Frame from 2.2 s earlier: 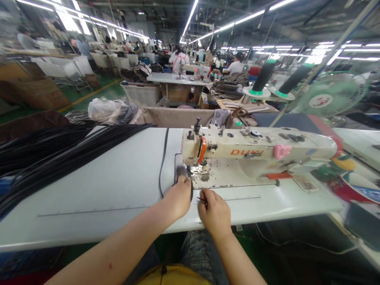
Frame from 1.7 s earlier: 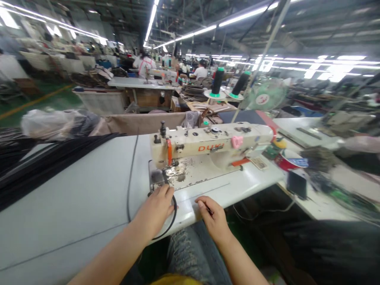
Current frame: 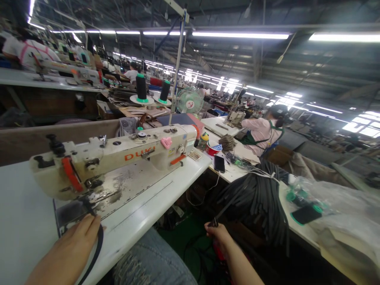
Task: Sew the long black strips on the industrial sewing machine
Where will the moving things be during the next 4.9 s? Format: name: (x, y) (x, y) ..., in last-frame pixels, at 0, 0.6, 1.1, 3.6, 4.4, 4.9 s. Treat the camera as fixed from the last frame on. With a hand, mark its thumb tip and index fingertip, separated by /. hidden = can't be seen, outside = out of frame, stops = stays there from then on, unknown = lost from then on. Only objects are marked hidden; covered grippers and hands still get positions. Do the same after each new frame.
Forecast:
long black strip: (96, 252) (94, 255) (94, 255) (55, 174) (58, 169) (64, 166)
long black strip: (222, 212) (219, 211) (218, 202) (133, 210) (129, 219) (114, 229)
pink-handled thread snips: (214, 224) (215, 215) (214, 206) (148, 221) (143, 225) (129, 231)
left hand: (82, 236)/(101, 221) (80, 236)/(98, 218) (77, 237)/(99, 220) (97, 221)/(101, 212) (85, 217)/(94, 205) (76, 196)/(82, 186)
right hand: (210, 215)/(211, 220) (205, 211)/(206, 215) (206, 200)/(203, 207) (131, 228)/(135, 223) (125, 232)/(129, 228) (111, 238)/(115, 225)

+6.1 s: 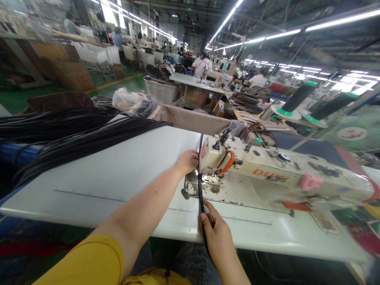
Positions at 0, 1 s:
long black strip: (201, 142) (163, 155)
long black strip: (201, 206) (199, 183)
pink-handled thread snips: (211, 219) (184, 192)
left hand: (198, 163)/(199, 163) (169, 177)/(167, 177)
right hand: (204, 213)/(202, 201) (183, 183)/(178, 191)

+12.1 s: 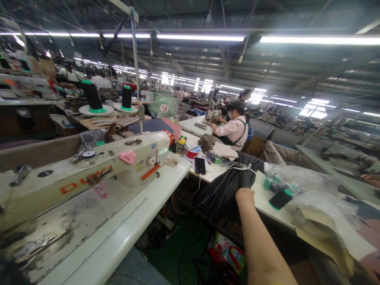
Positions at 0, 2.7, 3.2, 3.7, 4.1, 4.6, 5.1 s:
long black strip: hidden (16, 272) (16, 272) (16, 272) (16, 272) outside outside
pink-handled thread snips: (98, 187) (98, 187) (98, 187) (98, 187) (99, 180) (100, 231) (97, 238)
tied bundle of flat dark strips: (230, 188) (229, 191) (209, 202) hidden hidden hidden hidden
right hand: (233, 190)/(238, 188) (206, 207)/(210, 208) (137, 224)/(141, 229) (97, 202)/(112, 193) (81, 195)/(99, 193) (94, 232)/(100, 231) (86, 237)/(98, 233)

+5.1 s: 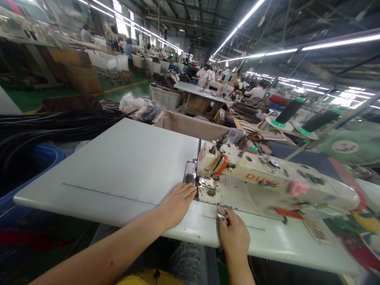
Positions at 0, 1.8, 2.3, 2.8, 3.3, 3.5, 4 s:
long black strip: (199, 152) hidden (188, 149) (181, 152) (179, 163) (179, 169) (168, 181)

